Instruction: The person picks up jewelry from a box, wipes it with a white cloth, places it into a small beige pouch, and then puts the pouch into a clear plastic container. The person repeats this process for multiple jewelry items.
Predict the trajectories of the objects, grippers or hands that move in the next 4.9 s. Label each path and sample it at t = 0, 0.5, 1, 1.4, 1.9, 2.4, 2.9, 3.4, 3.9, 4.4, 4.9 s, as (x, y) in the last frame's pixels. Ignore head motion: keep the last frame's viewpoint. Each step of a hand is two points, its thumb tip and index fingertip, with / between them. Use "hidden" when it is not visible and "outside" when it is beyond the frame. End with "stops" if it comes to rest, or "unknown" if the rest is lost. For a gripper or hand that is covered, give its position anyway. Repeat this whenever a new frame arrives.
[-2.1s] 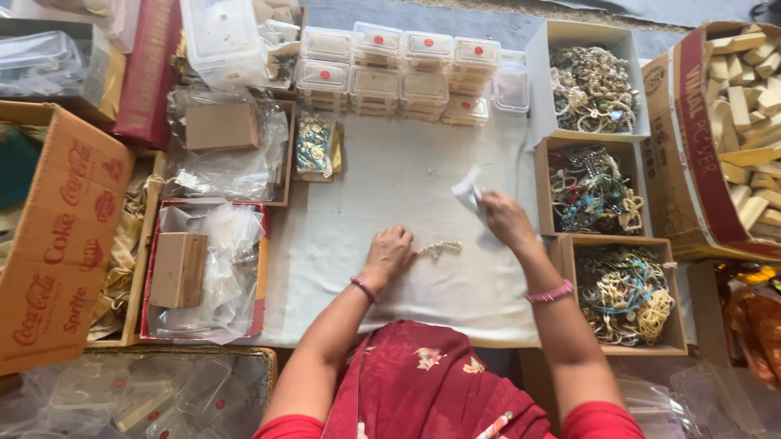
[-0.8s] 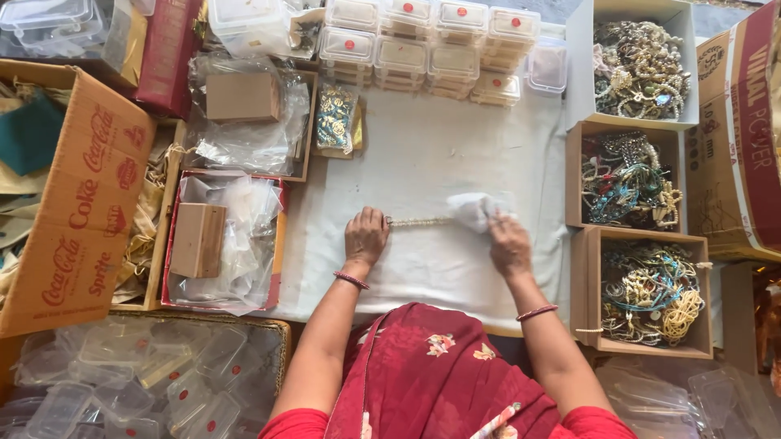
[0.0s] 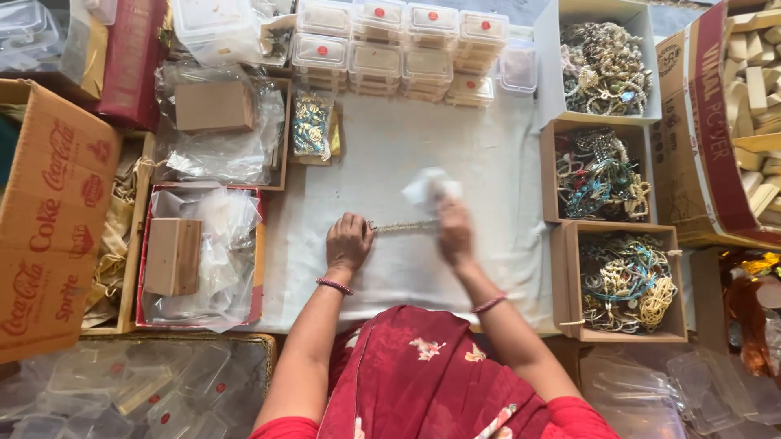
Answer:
white wiping cloth: (431, 188) (471, 197) (439, 211) (397, 217) (447, 198) (483, 205) (498, 219) stops
pale beaded bracelet: (409, 227) (416, 225) (400, 227) (447, 224) (414, 225) (419, 221) (421, 237) (416, 234) (414, 235) (401, 220) (404, 226)
left hand: (368, 226)/(362, 225) (366, 227)/(359, 225) (368, 230)/(361, 227) (371, 230)/(363, 221) (383, 232)/(377, 224) (384, 229)/(377, 225) (416, 236)/(413, 240) (416, 217)/(420, 235) (417, 224)/(415, 240) (402, 233)/(398, 217) (408, 234)/(404, 227)
right hand: (448, 217)/(439, 196) (489, 221)/(485, 202) (461, 226)/(455, 216) (402, 236)/(390, 218) (464, 222)/(454, 204) (496, 221)/(486, 208) (426, 225)/(421, 219) (426, 230)/(423, 223) (421, 229)/(417, 227) (403, 243)/(403, 237) (422, 230)/(419, 218)

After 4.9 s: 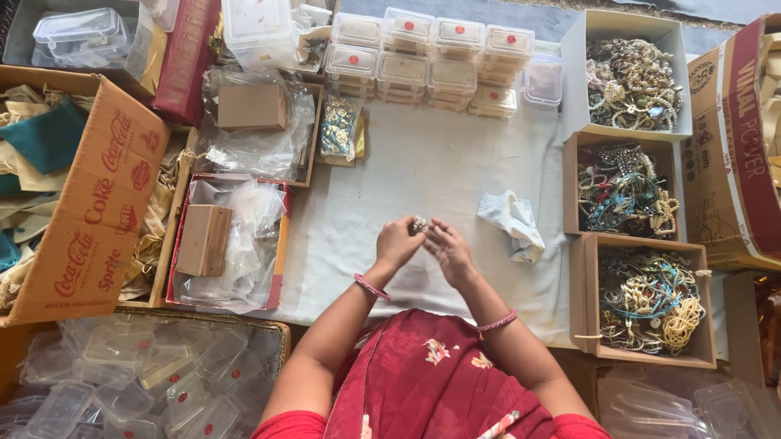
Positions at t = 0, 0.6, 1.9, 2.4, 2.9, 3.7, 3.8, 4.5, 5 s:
pale beaded bracelet: (417, 226) hidden (422, 249) (428, 253) (430, 253) (434, 257) (436, 250) (422, 238) (411, 229)
small clear plastic bag: hidden hidden (403, 219) (415, 232) (420, 237) (419, 250) (413, 244) (417, 237) (412, 229)
left hand: (421, 233)/(418, 227) (435, 242)/(427, 234) (393, 218)/(398, 209) (419, 251)/(415, 233) (428, 260)/(427, 230) (426, 260)/(424, 231) (415, 250)/(416, 231) (432, 245)/(419, 220) (428, 232)/(410, 214)
right hand: (434, 230)/(433, 219) (439, 226)/(426, 227) (432, 225)/(418, 229) (422, 234)/(423, 238) (424, 236)/(420, 237) (419, 246)/(422, 248) (420, 242)/(428, 242) (417, 239)/(415, 221) (406, 242)/(408, 231)

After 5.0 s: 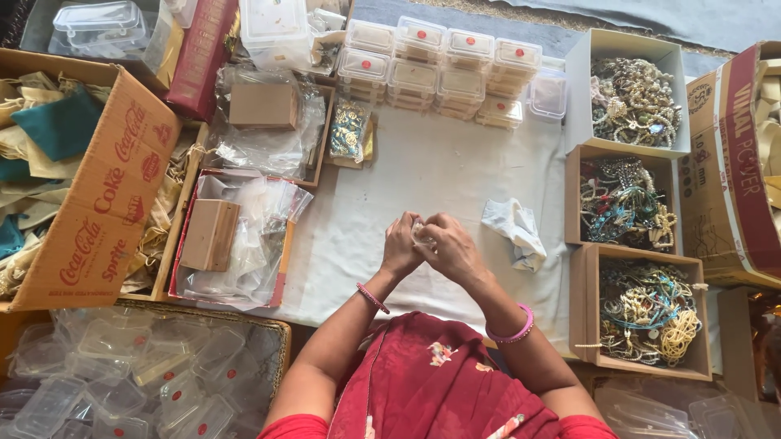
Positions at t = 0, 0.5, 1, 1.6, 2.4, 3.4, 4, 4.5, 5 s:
pale beaded bracelet: (421, 235) (421, 240) (422, 245) (429, 243) hidden (466, 250) (479, 254) (432, 245) hidden
small clear plastic bag: (422, 235) (425, 229) (424, 238) (432, 231) (438, 229) (464, 245) (479, 250) (431, 241) (429, 250)
small beige pouch: hidden hidden hidden hidden hidden (74, 143) (388, 232) (379, 233) (394, 225)
left hand: (437, 240)/(420, 222) (414, 223)/(425, 216) (420, 226)/(428, 218) (422, 228)/(424, 222) (367, 210)/(370, 208) outside/(33, 105) (374, 214)/(371, 201) (407, 236)/(404, 234) (420, 245)/(419, 240)
right hand: (417, 247)/(419, 236) (444, 232)/(431, 228) (439, 240)/(438, 237) (434, 238)/(432, 230) (446, 236)/(446, 231) (472, 238)/(462, 237) (487, 245)/(481, 243) (436, 241)/(433, 236) (425, 252)/(423, 245)

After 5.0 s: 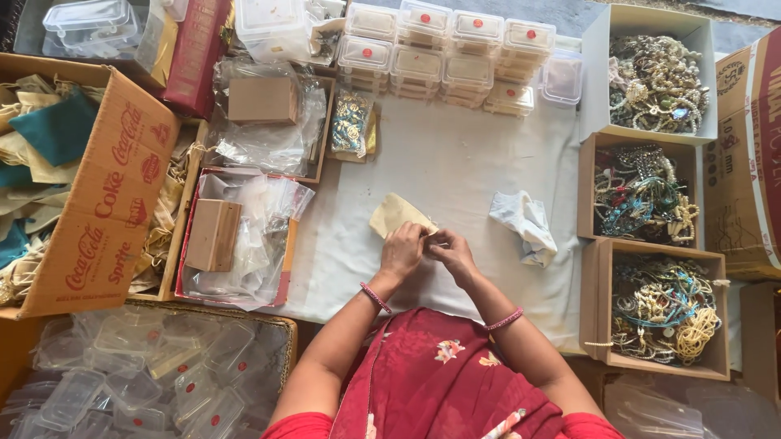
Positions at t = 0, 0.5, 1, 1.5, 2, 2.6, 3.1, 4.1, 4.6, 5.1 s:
small beige pouch: (399, 217) (431, 214) (433, 213) (428, 212) (437, 242) (428, 234) (425, 246) (453, 244) (473, 219) (469, 224)
left hand: (424, 238)/(424, 233) (420, 244)/(411, 223) (414, 242)/(410, 226) (417, 252)/(418, 240) (413, 227)/(411, 221) (412, 266)/(415, 262) (412, 245)/(411, 238) (382, 229)/(372, 215) (219, 328)/(181, 333) (231, 340)/(211, 335)
right hand: (430, 244)/(429, 237) (447, 240)/(450, 235) (439, 236)/(436, 227) (430, 237)/(436, 217) (457, 225)/(454, 217) (450, 261)/(440, 257) (438, 253)/(438, 247) (462, 242)/(459, 238) (478, 221)/(476, 218) (475, 225)/(471, 219)

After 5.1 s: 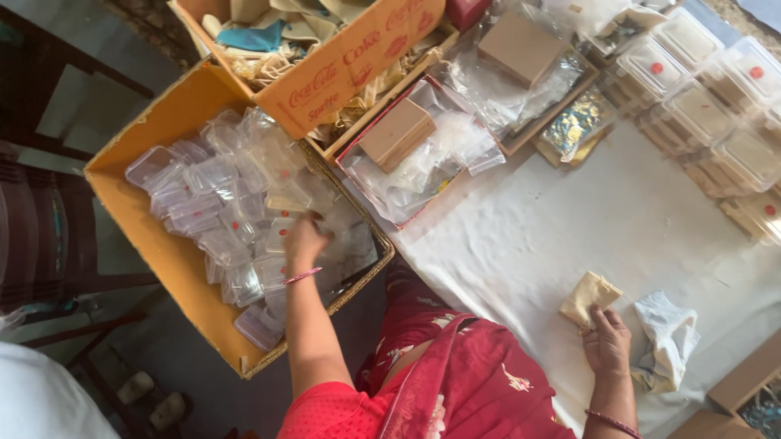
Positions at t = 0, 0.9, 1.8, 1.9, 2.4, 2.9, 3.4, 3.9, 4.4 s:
small beige pouch: (589, 300) (605, 298) (571, 270) (582, 264) (541, 278) (543, 280) (547, 284) (544, 281) (541, 287)
clear plastic container: (293, 232) (542, 278) (545, 283) (546, 280) (543, 276) (545, 282) stops
left hand: (331, 235)/(320, 219) (520, 290)/(537, 265) (524, 295)/(546, 251) (526, 295)/(545, 247) (516, 293)/(544, 243) (512, 304)/(519, 284) (523, 296)/(538, 276) (519, 289)/(517, 274) (517, 293)/(520, 275)
right hand: (596, 305)/(594, 297) (599, 317)/(601, 311) (555, 296)/(565, 280) (562, 287)/(574, 273) (553, 292)/(555, 278) (528, 307)/(540, 290) (527, 304)/(541, 294) (528, 307)/(542, 292) (536, 306)/(560, 298)

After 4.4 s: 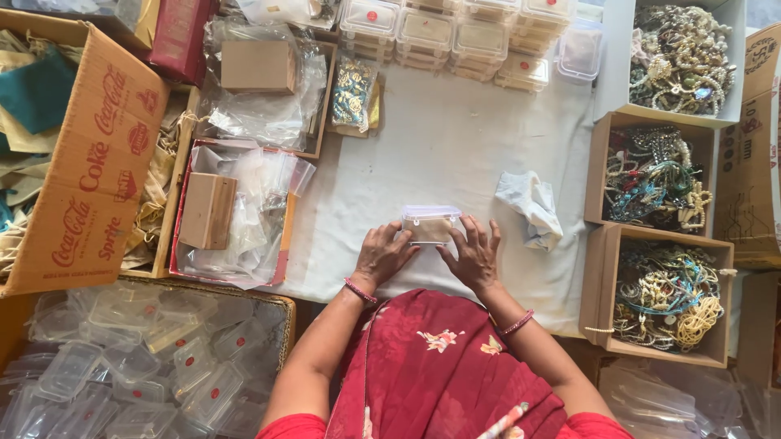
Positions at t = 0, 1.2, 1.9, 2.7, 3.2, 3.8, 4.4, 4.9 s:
clear plastic container: (431, 227) (430, 222) (429, 211) (451, 151) (530, 52) (533, 59) (536, 57) (545, 47)
left hand: (416, 249)/(408, 234) (416, 256)/(419, 223) (415, 233)/(416, 205) (415, 210)/(400, 169) (415, 213)/(404, 178) (416, 216)/(406, 182) (417, 218)/(408, 183) (419, 213)/(410, 176)
right hand: (438, 248)/(450, 229) (437, 249)/(444, 225) (444, 229)/(443, 212) (456, 174)/(460, 156) (541, 69)/(543, 51) (515, 103)/(527, 70) (509, 84)/(523, 78) (531, 108)/(552, 85)

